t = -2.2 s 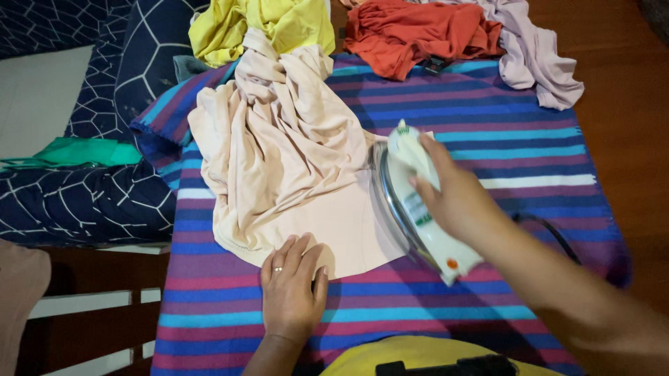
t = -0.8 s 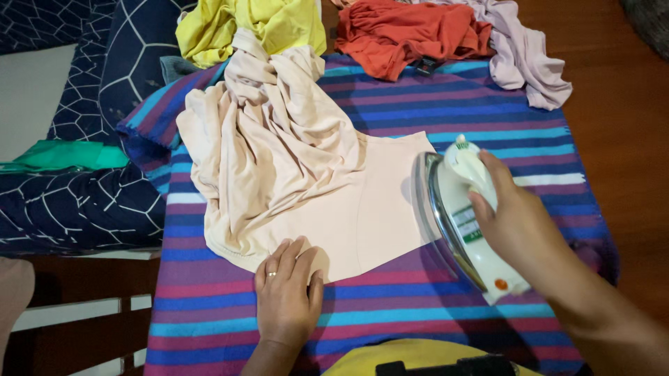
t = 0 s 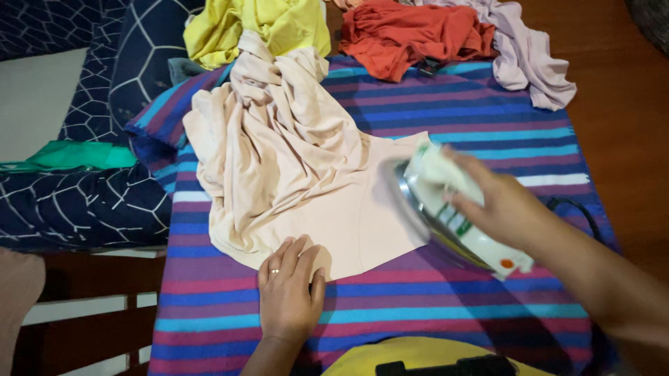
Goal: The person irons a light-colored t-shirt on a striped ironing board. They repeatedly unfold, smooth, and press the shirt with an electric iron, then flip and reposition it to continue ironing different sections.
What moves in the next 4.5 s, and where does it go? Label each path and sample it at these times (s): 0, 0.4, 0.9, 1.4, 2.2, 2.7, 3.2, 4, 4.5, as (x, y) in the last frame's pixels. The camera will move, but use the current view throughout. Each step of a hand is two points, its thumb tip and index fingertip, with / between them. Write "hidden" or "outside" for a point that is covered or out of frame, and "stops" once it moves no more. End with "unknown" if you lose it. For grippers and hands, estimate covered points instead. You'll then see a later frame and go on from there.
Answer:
white electric iron: (458, 214) (409, 212) (383, 214) (362, 226) (300, 251) (371, 263) (299, 245) (389, 254) (466, 206)
left hand: (319, 272)/(314, 246) (320, 274)/(315, 247) (318, 273)/(314, 249) (267, 263)/(260, 244) (239, 264)/(222, 242) (241, 262)/(224, 241) (233, 262)/(231, 256) (235, 260)/(231, 252) (242, 261)/(236, 250)
right hand: (445, 199)/(443, 151) (397, 198)/(387, 154) (377, 209)/(354, 168) (358, 223)/(333, 186) (296, 252)/(264, 214) (382, 275)/(344, 239) (294, 248)/(269, 206) (390, 252)/(364, 206) (464, 184)/(468, 141)

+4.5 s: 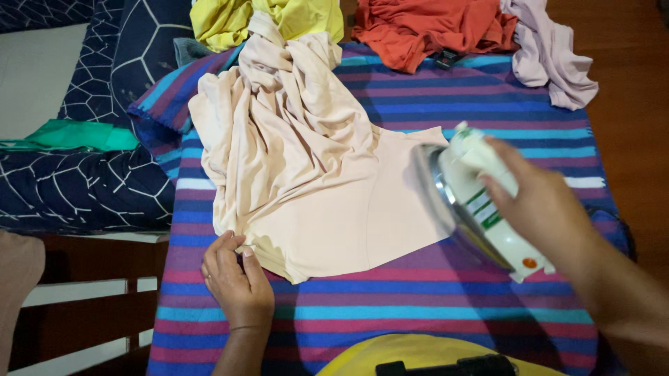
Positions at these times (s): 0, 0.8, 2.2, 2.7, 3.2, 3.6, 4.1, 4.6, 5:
white electric iron: (481, 205) (451, 184) (498, 145) (523, 124) (556, 91) (594, 103) (620, 147) (629, 152) outside
left hand: (249, 251)/(243, 239) (323, 267)/(315, 240) (320, 265)/(314, 238) (329, 270)/(315, 240) (327, 268)/(315, 241) (327, 270)/(314, 241) (326, 270)/(314, 241) (327, 271)/(314, 241) (305, 271)/(309, 239)
right hand: (481, 181)/(487, 137) (427, 163)/(434, 118) (489, 115)/(504, 75) (520, 92)/(542, 56) (571, 79)/(606, 49) (591, 128)/(609, 117) (571, 190)/(585, 186) (567, 193)/(571, 198) (533, 213)/(534, 209)

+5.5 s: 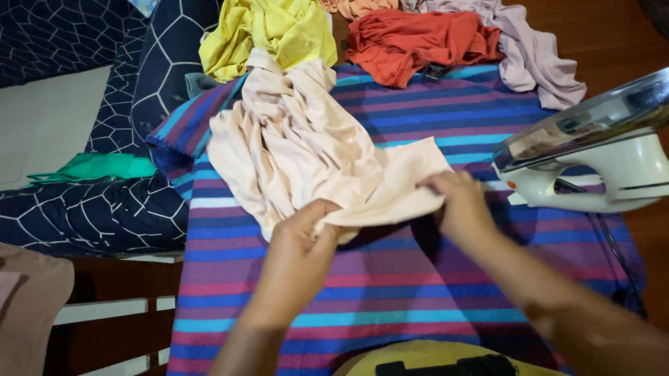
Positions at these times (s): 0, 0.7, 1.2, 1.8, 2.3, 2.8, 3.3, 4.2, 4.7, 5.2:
pale peach t-shirt: (308, 157) (329, 119) (349, 131) (363, 162) (371, 172) (331, 253) (319, 205) (326, 208) stops
left hand: (336, 223)/(345, 216) (193, 79)/(212, 75) (235, 98)/(247, 106) (317, 158)/(317, 156) (322, 163)/(323, 161) (233, 178)/(245, 181) (273, 119)/(267, 119) (280, 134)/(268, 127) (286, 128)/(274, 127) (287, 127)/(276, 127)
right hand: (436, 202)/(422, 177) (475, 46)/(473, 29) (504, 10)/(486, 3) (473, 54)/(466, 36) (475, 68)/(467, 51) (451, 112)/(442, 111) (433, 110)/(426, 112) (430, 157)/(440, 151) (427, 123)/(421, 111) (414, 139)/(418, 131)

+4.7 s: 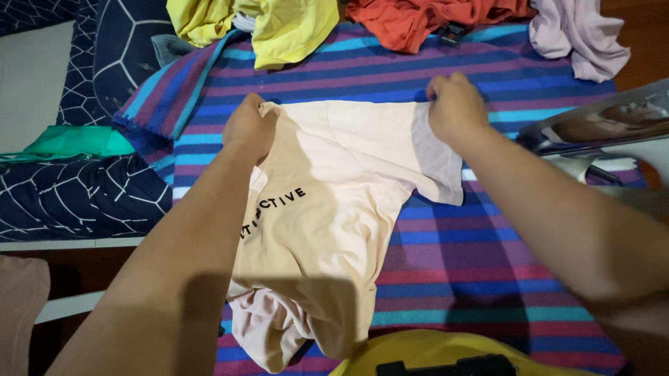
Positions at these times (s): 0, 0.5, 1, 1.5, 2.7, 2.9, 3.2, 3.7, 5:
white electric iron: (604, 141) (604, 141) (604, 141) (604, 141) (459, 168) (438, 131) (426, 124) (352, 150) (459, 164)
pale peach t-shirt: (324, 209) (324, 209) (318, 223) stops
left hand: (276, 110)/(263, 107) (277, 109)/(265, 108) (304, 115)/(306, 105) (346, 146)/(331, 110) (348, 143)/(333, 106) (340, 142)/(325, 106) (289, 140)/(278, 106) (237, 141)/(239, 134) (268, 141)/(255, 128)
right hand: (440, 102)/(434, 87) (423, 121)/(429, 110) (359, 147)/(349, 120) (411, 155)/(412, 119) (459, 134)/(482, 129) (436, 95)/(457, 85) (420, 103)/(431, 79) (333, 128)/(351, 105) (465, 125)/(496, 119)

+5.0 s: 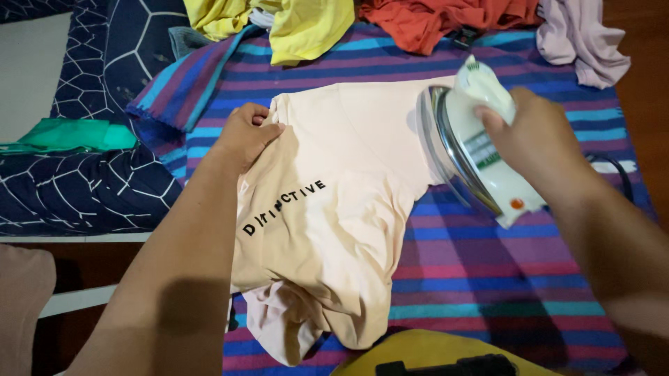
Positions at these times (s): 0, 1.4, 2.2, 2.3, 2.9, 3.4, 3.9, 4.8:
white electric iron: (481, 146) (494, 103) (614, 94) (621, 97) (642, 124) outside stops
pale peach t-shirt: (329, 204) (329, 204) (329, 211) (330, 212) (355, 207) (390, 115) (316, 39) (357, 95)
left hand: (283, 129)/(268, 116) (283, 130)/(267, 117) (240, 194)/(225, 198) (236, 213)/(223, 205) (265, 75)/(282, 76) outside (195, 51)/(227, 24) (296, 178)/(273, 164)
right hand: (480, 115)/(508, 111) (491, 71)/(517, 63) (638, 108)/(658, 96) (637, 124)/(649, 111) (599, 167)/(609, 164) (378, 201)/(416, 146) outside (484, 108)/(495, 101)

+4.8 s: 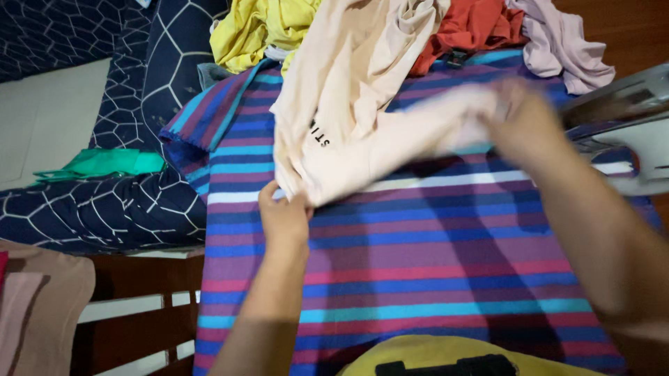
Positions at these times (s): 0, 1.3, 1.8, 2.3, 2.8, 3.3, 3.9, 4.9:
pale peach t-shirt: (355, 110) (375, 90) (381, 78) (371, 126) (372, 136) (368, 135) (367, 126) (367, 126)
left hand: (303, 190)/(283, 178) (306, 106)/(309, 72) (279, 56)/(286, 42) (312, 202)/(320, 192) (316, 217)/(320, 205) (306, 223)/(311, 216) (354, 192)/(362, 181) (427, 180)/(432, 158)
right hand: (478, 118)/(489, 111) (471, 92)/(468, 86) (499, 28)/(490, 21) (495, 176)/(501, 178) (491, 213)/(504, 220) (432, 199)/(429, 181) (447, 204)/(443, 185) (444, 151)/(444, 131)

